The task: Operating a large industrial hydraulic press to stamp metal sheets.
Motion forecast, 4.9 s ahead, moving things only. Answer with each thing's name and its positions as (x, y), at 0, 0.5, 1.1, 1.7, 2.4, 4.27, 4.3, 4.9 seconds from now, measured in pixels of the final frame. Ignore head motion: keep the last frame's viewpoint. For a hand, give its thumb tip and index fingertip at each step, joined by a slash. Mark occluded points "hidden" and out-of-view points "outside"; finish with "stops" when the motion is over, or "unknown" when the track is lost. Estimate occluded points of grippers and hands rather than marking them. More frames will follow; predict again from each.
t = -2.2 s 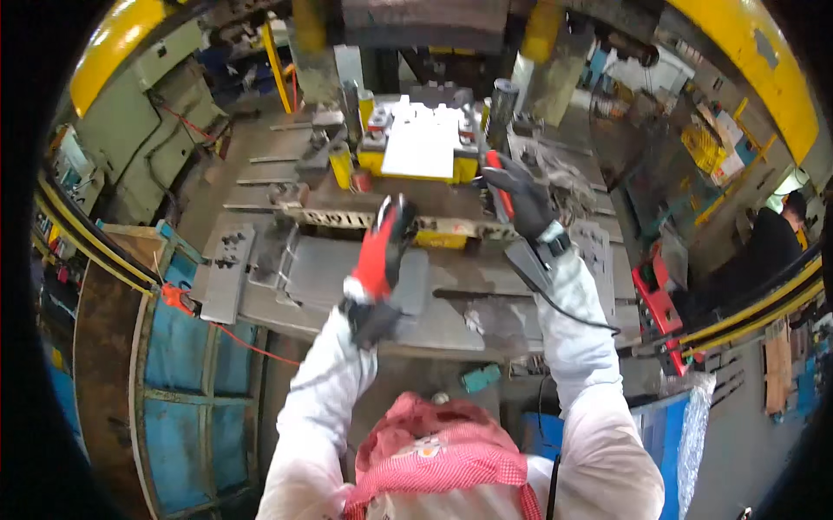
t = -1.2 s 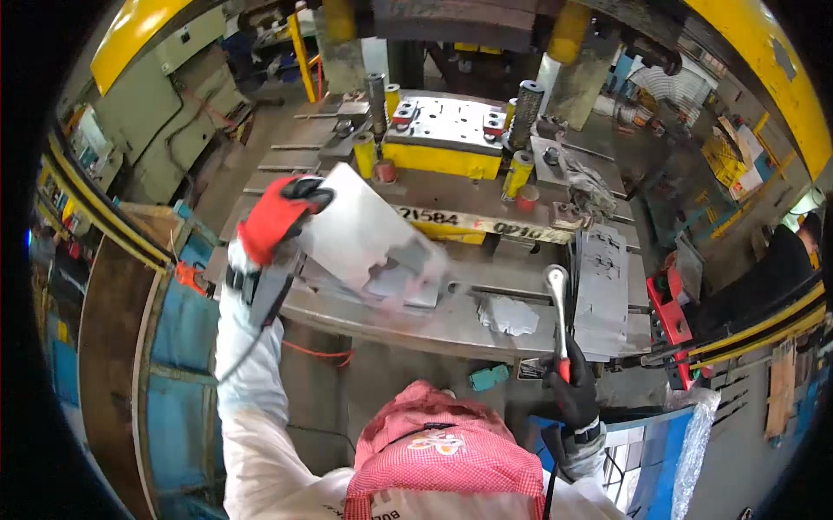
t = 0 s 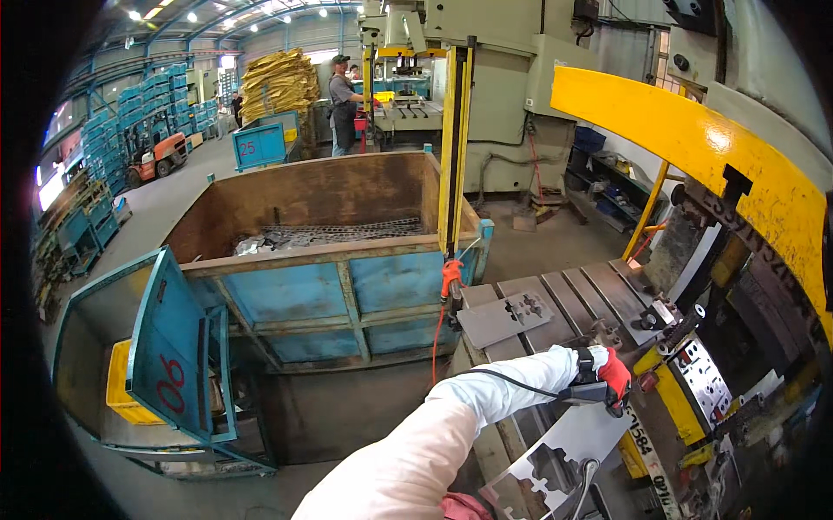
red-handled magnetic pickup tool: (582, 497) (592, 506) outside (690, 456) (690, 442) outside outside outside
metal sheet with several cutouts: (560, 461) (570, 467) (615, 463) (704, 414) (702, 406) stops
left hand: (629, 388)/(631, 386) (633, 395)/(635, 392) (615, 433)/(629, 420) (677, 396)/(680, 411) (664, 406)/(671, 416) (663, 415)/(667, 430) stops
right hand: outside outside outside (679, 471)/(685, 456) (685, 448)/(682, 443) outside outside outside

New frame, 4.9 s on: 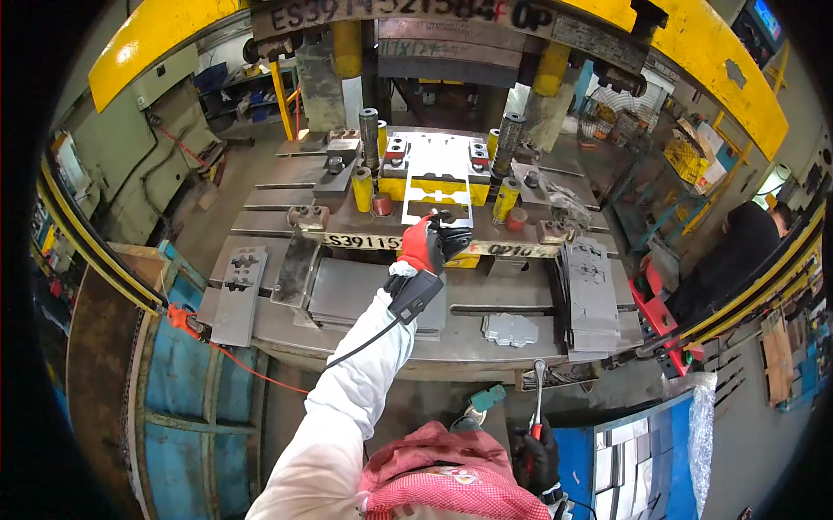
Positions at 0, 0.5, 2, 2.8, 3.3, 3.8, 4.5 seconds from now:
red-handled magnetic pickup tool: (539, 407) (539, 407) (509, 256) (546, 355) (460, 354) (372, 344) (289, 383)
metal sheet with several cutouts: (439, 179) (430, 179) (430, 181) (387, 234) (325, 311) (231, 468) (176, 511)
flat stamped metal part: hidden hidden (429, 154) (517, 307) hidden hidden hidden
left hand: (432, 211)/(449, 215) (426, 211)/(442, 214) (424, 213)/(443, 219) (358, 316)/(363, 303) (330, 403)/(328, 385) (282, 510)/(269, 499) outside
right hand: (529, 440)/(533, 419) (532, 437)/(534, 420) (511, 295)/(512, 265) (549, 389)/(552, 361) (472, 372)/(465, 348) (413, 381)/(398, 368) (330, 421)/(316, 407)

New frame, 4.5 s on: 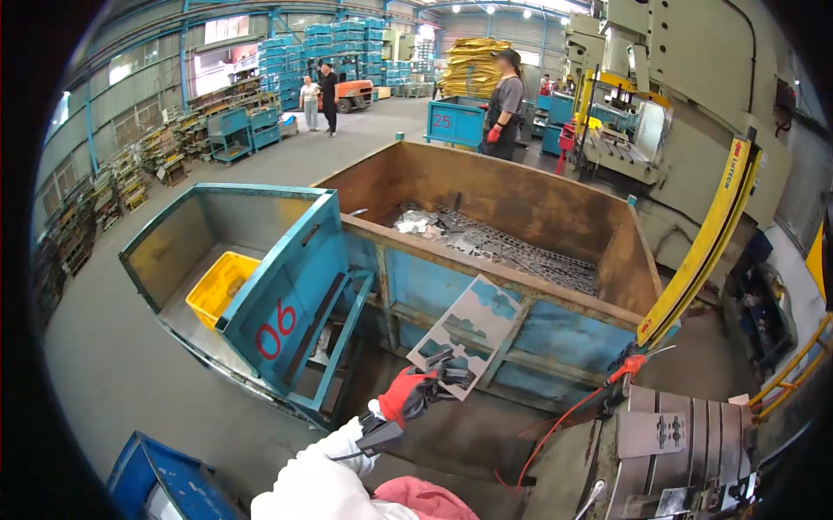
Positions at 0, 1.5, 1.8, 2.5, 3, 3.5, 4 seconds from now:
red-handled magnetic pickup tool: (588, 502) (582, 484) (584, 487) (582, 491) (571, 508) outside outside
metal sheet with several cutouts: (466, 334) (422, 364) (427, 366) (433, 366) (454, 358) (519, 256) hidden
left hand: (435, 372)/(443, 362) (408, 384)/(419, 375) (415, 383)/(425, 374) (420, 385)/(430, 375) (433, 384)/(443, 373) (500, 276)/(510, 269) (481, 384)/(486, 377)
right hand: outside/(557, 519) (544, 516)/(560, 500) (543, 515)/(559, 499) (544, 516)/(563, 498) outside/(569, 515) outside outside

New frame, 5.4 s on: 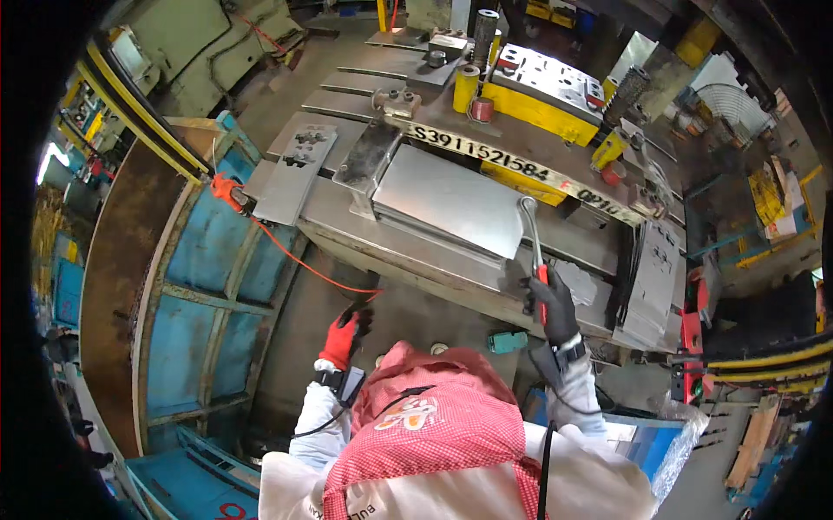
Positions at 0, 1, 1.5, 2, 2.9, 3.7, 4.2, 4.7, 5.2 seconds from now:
red-handled magnetic pickup tool: (538, 257) (528, 344) (533, 327) (536, 308) (539, 302) (557, 291) (552, 309) (543, 317) (535, 323)
rectangular metal sheet: (450, 200) (451, 229) (479, 192) (454, 217) (451, 218) (454, 200) (446, 198) (441, 205) (445, 226)
left hand: (357, 315)/(364, 304) (459, 291)/(466, 279) (465, 246)/(472, 236) (460, 266)/(472, 269) (452, 261)/(463, 279) (461, 261)/(462, 266) (426, 271)/(426, 249) (448, 250)/(465, 237) (454, 260)/(465, 264)
right hand: (534, 284)/(533, 264) (526, 395)/(528, 354) (526, 374)/(534, 330) (538, 343)/(535, 316) (538, 333)/(543, 301) (554, 331)/(558, 294) (548, 359)/(549, 313) (543, 374)/(542, 319) (538, 364)/(541, 328)

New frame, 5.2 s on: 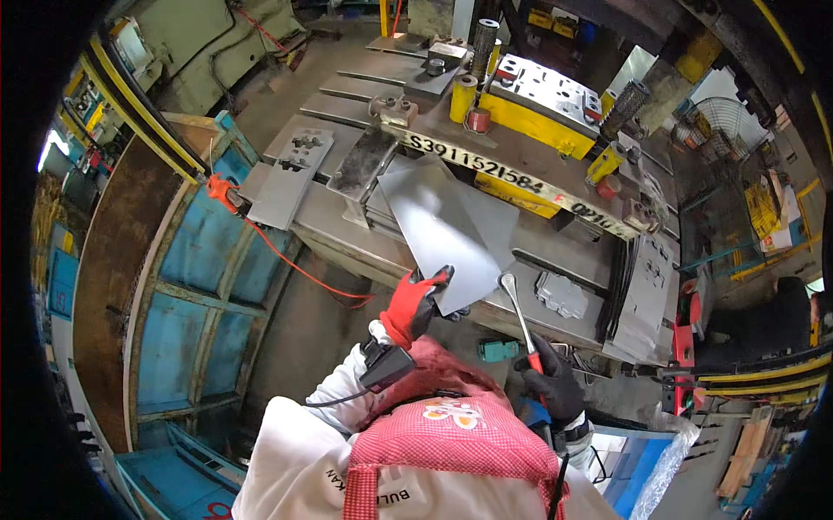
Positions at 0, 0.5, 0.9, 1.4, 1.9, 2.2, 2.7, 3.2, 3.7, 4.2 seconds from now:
red-handled magnetic pickup tool: (526, 334) (564, 329) (577, 341) (565, 302) (567, 244) (576, 234) (574, 231) (576, 231) stops
rectangular metal sheet: (439, 234) (446, 224) (541, 146) (527, 127) (537, 117) (546, 117) (544, 114) (545, 113) (545, 113) (556, 112)
left hand: (447, 270)/(458, 273) (441, 283)/(445, 272) (499, 190)/(505, 170) (498, 137)/(510, 140) (498, 138)/(514, 129) (507, 125)/(516, 129) (498, 126)/(519, 134) (539, 149)/(552, 175) (534, 151)/(546, 181) (509, 160)/(523, 179)
right hand: (528, 375)/(532, 339) (552, 370)/(557, 334) (563, 379)/(561, 358) (556, 349)/(568, 306) (565, 279)/(564, 249) (571, 270)/(566, 245) (574, 262)/(571, 236) stops

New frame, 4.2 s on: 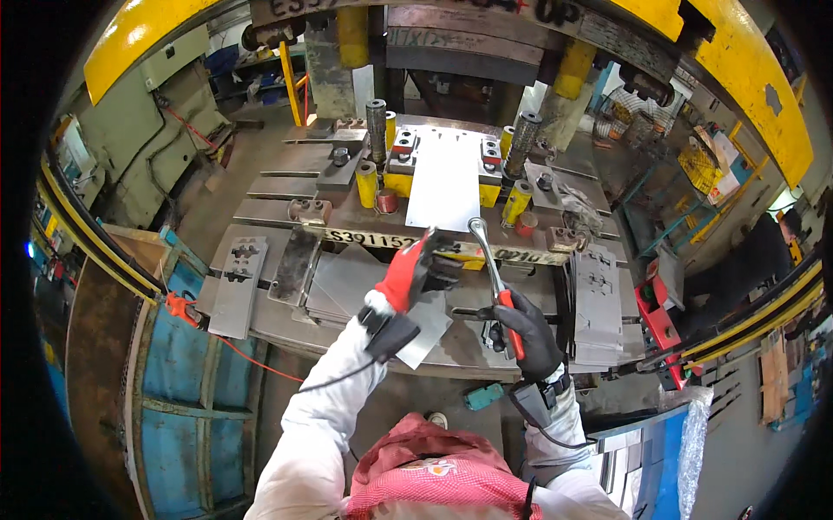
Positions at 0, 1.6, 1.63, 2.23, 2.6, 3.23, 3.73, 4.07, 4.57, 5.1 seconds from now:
red-handled magnetic pickup tool: (496, 281) (490, 283) (491, 283) (492, 282) (493, 282) (489, 282) (490, 284) (488, 283) (489, 173) (547, 377)
flat stamped metal part: hidden hidden hidden hidden hidden hidden hidden hidden (450, 136) (526, 321)
left hand: (417, 234)/(437, 245) (296, 349)/(283, 325) (296, 350)/(283, 325) (295, 351)/(282, 325) (294, 349)/(282, 323) (297, 347)/(284, 322) (378, 332)/(367, 300) (422, 215)/(441, 221) (431, 219)/(448, 232) (417, 240)/(431, 239)
right hand: (499, 311)/(489, 292) (497, 309)/(488, 301) (497, 309)/(488, 301) (496, 309)/(489, 290) (495, 309)/(487, 295) (492, 305)/(485, 293) (493, 307)/(484, 296) (495, 312)/(487, 294) (491, 183)/(484, 173) (543, 403)/(549, 375)

